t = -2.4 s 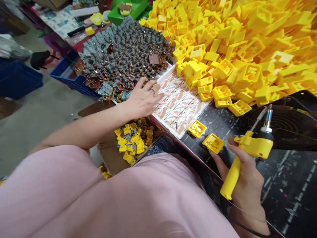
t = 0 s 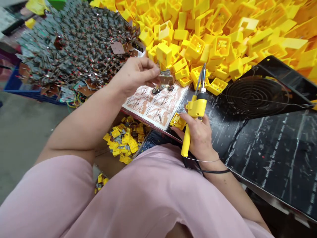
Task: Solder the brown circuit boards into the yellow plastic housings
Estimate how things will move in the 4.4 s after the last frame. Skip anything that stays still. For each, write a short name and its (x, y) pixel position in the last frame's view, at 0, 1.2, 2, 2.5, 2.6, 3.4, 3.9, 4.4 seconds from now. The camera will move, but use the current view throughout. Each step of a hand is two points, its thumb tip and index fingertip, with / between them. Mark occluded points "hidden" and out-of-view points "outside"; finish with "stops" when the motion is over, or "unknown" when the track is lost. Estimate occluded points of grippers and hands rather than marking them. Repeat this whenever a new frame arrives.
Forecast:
yellow soldering gun: (196, 108) (264, 144) (221, 144) (204, 143) (203, 144) (220, 142) (221, 147) (207, 151)
brown and green circuit board: (165, 79) (164, 125) hidden hidden hidden (162, 121) (165, 124) hidden
left hand: (164, 72)/(159, 76) (168, 119)/(166, 121) (173, 119)/(171, 121) (175, 119)/(173, 121) (175, 119)/(174, 121) (167, 100)/(158, 105) (171, 119)/(169, 121) (170, 125)/(167, 126)
right hand: (176, 124)/(178, 113) (298, 182)/(290, 136) (216, 153)/(236, 145) (200, 153)/(210, 158) (202, 154)/(211, 159) (216, 150)/(238, 144) (218, 157)/(239, 150) (206, 159)/(215, 162)

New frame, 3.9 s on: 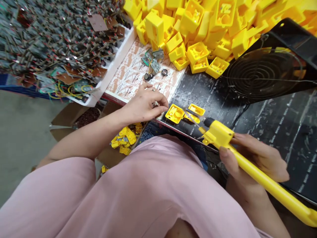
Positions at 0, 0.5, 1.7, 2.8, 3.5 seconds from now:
yellow soldering gun: (218, 134) (203, 139) hidden (229, 107) (201, 87)
yellow plastic housing: (195, 112) (195, 112) (195, 112) (195, 112) (184, 102)
brown and green circuit board: (155, 66) (155, 66) (155, 66) (155, 66) (168, 85)
left hand: (165, 107)/(164, 110) (165, 113)/(162, 115) (166, 114)/(162, 115) (169, 113)/(166, 112) (163, 85)/(163, 83)
right hand: (215, 145)/(238, 136) (202, 147)/(210, 150) unknown

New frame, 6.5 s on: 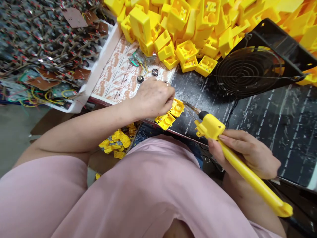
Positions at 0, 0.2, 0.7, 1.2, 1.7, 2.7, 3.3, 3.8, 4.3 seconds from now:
yellow soldering gun: (211, 127) (212, 127) (201, 126) (214, 126) (205, 133) (228, 122) (232, 124) (243, 124) hidden
left hand: (169, 100)/(167, 101) (168, 100)/(166, 101) (170, 99)/(167, 100) (169, 99)/(169, 101) (165, 106)/(163, 108) (167, 104)/(163, 106) (158, 132)/(179, 114) (189, 69)/(199, 52) (162, 115)/(178, 101)
right hand: (207, 139)/(212, 139) (207, 138)/(215, 138) (204, 138)/(207, 140) (211, 135)/(233, 123) (205, 144)/(209, 139) (219, 134)/(249, 120) (234, 132)/(258, 121) (246, 132)/(274, 122) unknown

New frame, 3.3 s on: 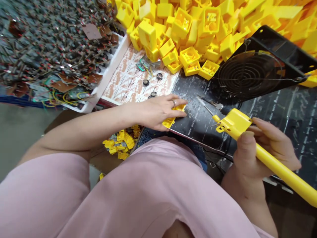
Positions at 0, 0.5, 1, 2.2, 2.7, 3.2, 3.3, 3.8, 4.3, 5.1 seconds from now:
yellow soldering gun: (235, 124) (245, 124) hidden (199, 100) (220, 110) (233, 124) (242, 123) (217, 131) (201, 129) (211, 127)
yellow plastic housing: hidden hidden (169, 107) (174, 115) stops
left hand: (162, 132)/(182, 115) (192, 73)/(202, 56) (166, 116)/(181, 102) (131, 49)/(141, 57) (144, 94)/(145, 92) (154, 100)/(156, 101) (158, 106)/(161, 107) (166, 109)/(167, 111) stops
right hand: (237, 132)/(260, 121) (249, 132)/(276, 122) unknown

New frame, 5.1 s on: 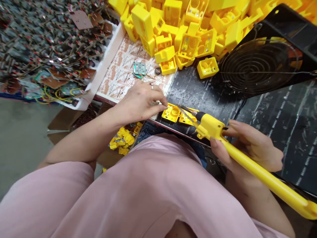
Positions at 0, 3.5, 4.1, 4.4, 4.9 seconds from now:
yellow soldering gun: (211, 128) (246, 103) (195, 68) (191, 71) (207, 83)
yellow plastic housing: (168, 67) (177, 87) (179, 98) (178, 97) (175, 103)
brown and green circuit board: (140, 69) (140, 69) (134, 74) (123, 85) (127, 94)
left hand: (165, 106)/(163, 109) (179, 83)/(188, 76) (139, 71)/(142, 68) (134, 84)/(139, 74) (141, 97)/(141, 93)
right hand: (208, 136)/(232, 121) (211, 120)/(208, 114) (175, 102)/(180, 88) (176, 105)/(173, 89) (184, 108)/(182, 98)

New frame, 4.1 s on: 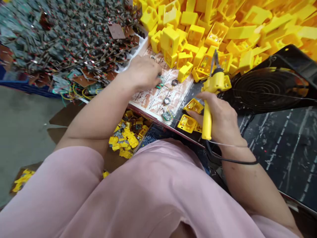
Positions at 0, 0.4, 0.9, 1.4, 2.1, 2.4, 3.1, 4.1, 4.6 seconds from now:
yellow soldering gun: (214, 84) (210, 86) (228, 98) (266, 133) (216, 129) (228, 129) hidden hidden (218, 130)
brown and green circuit board: (158, 83) (156, 92) (152, 99) hidden hidden hidden hidden hidden hidden
left hand: (159, 79)/(160, 77) (156, 91)/(159, 82) (158, 102)/(156, 99) (178, 103)/(177, 106) (182, 105)/(179, 108) (182, 105)/(179, 108) (182, 106)/(179, 108) (180, 111)/(178, 113) (181, 110)/(178, 112)
right hand: (191, 111)/(198, 99) (192, 113)/(191, 99) (201, 117)/(204, 109) (303, 168)/(291, 118) (212, 136)/(224, 141) (223, 135)/(231, 142) unknown

